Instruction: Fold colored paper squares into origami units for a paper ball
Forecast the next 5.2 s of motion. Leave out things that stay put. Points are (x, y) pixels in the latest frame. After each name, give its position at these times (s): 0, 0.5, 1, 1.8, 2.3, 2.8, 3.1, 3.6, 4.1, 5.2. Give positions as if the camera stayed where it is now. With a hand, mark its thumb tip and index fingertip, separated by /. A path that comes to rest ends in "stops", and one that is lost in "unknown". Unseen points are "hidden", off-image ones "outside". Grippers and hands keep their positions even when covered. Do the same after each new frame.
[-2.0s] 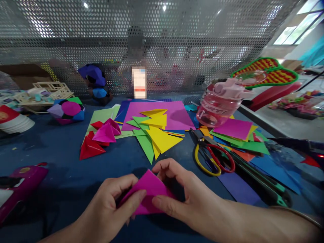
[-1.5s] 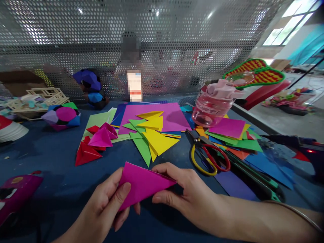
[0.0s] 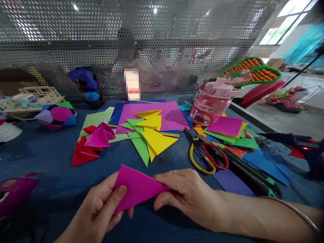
magenta origami paper square: (138, 187) (138, 188) (137, 189) (136, 191) (136, 191) (148, 204) (149, 204) (146, 205) (153, 188) (158, 171)
left hand: (131, 183)/(136, 184) (133, 182)/(138, 185) (132, 184)/(135, 191) (132, 187)/(135, 193) (133, 186)/(136, 195) (138, 202)/(138, 216) (141, 205)/(143, 213) (143, 219)/(148, 220) unknown
right hand: (151, 210)/(151, 201) (153, 215)/(149, 186) (152, 209)/(152, 202) (151, 196)/(154, 209) (152, 189)/(161, 209) (150, 229)/(154, 226) (152, 226)/(147, 237) (151, 225)/(152, 236) (152, 206)/(156, 214) (156, 185)/(163, 195)

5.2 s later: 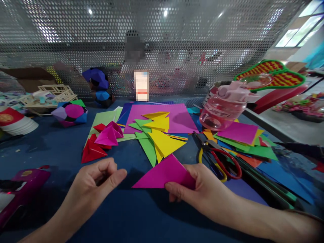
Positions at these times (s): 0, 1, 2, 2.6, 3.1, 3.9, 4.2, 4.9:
magenta origami paper square: (167, 174) (152, 182) (136, 178) (133, 189) (137, 195) (139, 200) (145, 203) (155, 203)
left hand: (129, 174)/(114, 188) (141, 196)/(127, 219) (128, 168)/(137, 194) (129, 173)/(141, 174) (139, 188)/(143, 173) (135, 182)/(138, 166) (140, 193)/(144, 169) (151, 232)/(159, 204)
right hand: (165, 189)/(171, 200) (164, 197)/(170, 207) (173, 176)/(168, 183) (171, 173)/(170, 183) (170, 197)/(156, 179) (169, 207)/(161, 205) (168, 220)/(154, 209) (173, 222)/(174, 219)

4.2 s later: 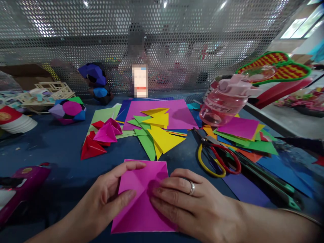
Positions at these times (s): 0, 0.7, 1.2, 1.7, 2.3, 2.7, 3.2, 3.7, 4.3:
magenta origami paper square: (143, 198) (154, 198) (152, 195) (152, 197) (153, 196) (155, 195) stops
left hand: (139, 189)/(143, 166) (149, 226)/(157, 199) unknown
right hand: (166, 214)/(152, 204) (171, 216)/(173, 213) (169, 204)/(167, 207) (162, 189)/(170, 192) (163, 186)/(167, 188) (162, 184)/(167, 187) (163, 182)/(169, 188) (162, 182)/(168, 187) (161, 182)/(168, 185)

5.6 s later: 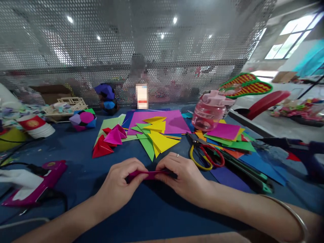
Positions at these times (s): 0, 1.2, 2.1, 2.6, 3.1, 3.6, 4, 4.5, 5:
magenta origami paper square: (151, 175) (149, 186) (154, 199) (156, 195) (157, 195) (151, 195) (154, 194) (153, 196) (151, 196)
left hand: (145, 173)/(147, 177) (145, 180)/(144, 185) (142, 199)/(155, 198) (148, 219)/(165, 210) (155, 231)/(164, 213) (153, 233)/(158, 212) (142, 234)/(157, 217) (129, 233)/(147, 219) (136, 242)/(147, 221)
right hand: (156, 176)/(158, 175) (156, 175)/(161, 178) (160, 183)/(163, 184) (159, 183)/(163, 185) (161, 182)/(158, 179) (159, 201)/(159, 194) (160, 199)/(162, 183) (174, 190)/(172, 173) (161, 223)/(154, 218)

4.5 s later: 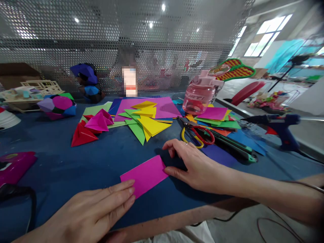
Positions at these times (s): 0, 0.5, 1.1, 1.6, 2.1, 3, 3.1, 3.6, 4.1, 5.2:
magenta origami paper square: (145, 177) (143, 175) (146, 178) (145, 178) (143, 163) (146, 160) (145, 160) (145, 162) (145, 162) (149, 158)
left hand: (118, 217)/(139, 200) (125, 225)/(138, 202) (123, 217)/(140, 208) (151, 184)/(144, 158) (148, 169)/(146, 159) (144, 171)/(145, 168) (144, 171)/(145, 167) (145, 171)/(146, 166) (145, 170)/(147, 167) (138, 174)/(152, 178)
right hand: (167, 169)/(165, 152) (154, 202)/(146, 198) (183, 185)/(169, 182) (151, 187)/(146, 159) (148, 166)/(146, 146) (146, 171)/(146, 139) (146, 171)/(146, 137) (152, 167)/(147, 134) (161, 160)/(147, 132) (168, 160)/(155, 171)

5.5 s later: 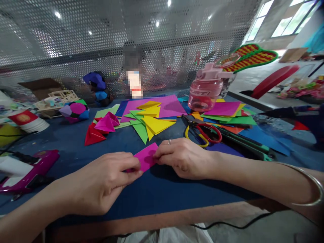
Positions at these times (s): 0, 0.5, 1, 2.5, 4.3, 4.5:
right hand: (167, 159)/(157, 169) (167, 158)/(158, 169) (165, 158)/(157, 168) (165, 159)/(158, 168) (166, 159)/(157, 168) (160, 154)/(148, 155)

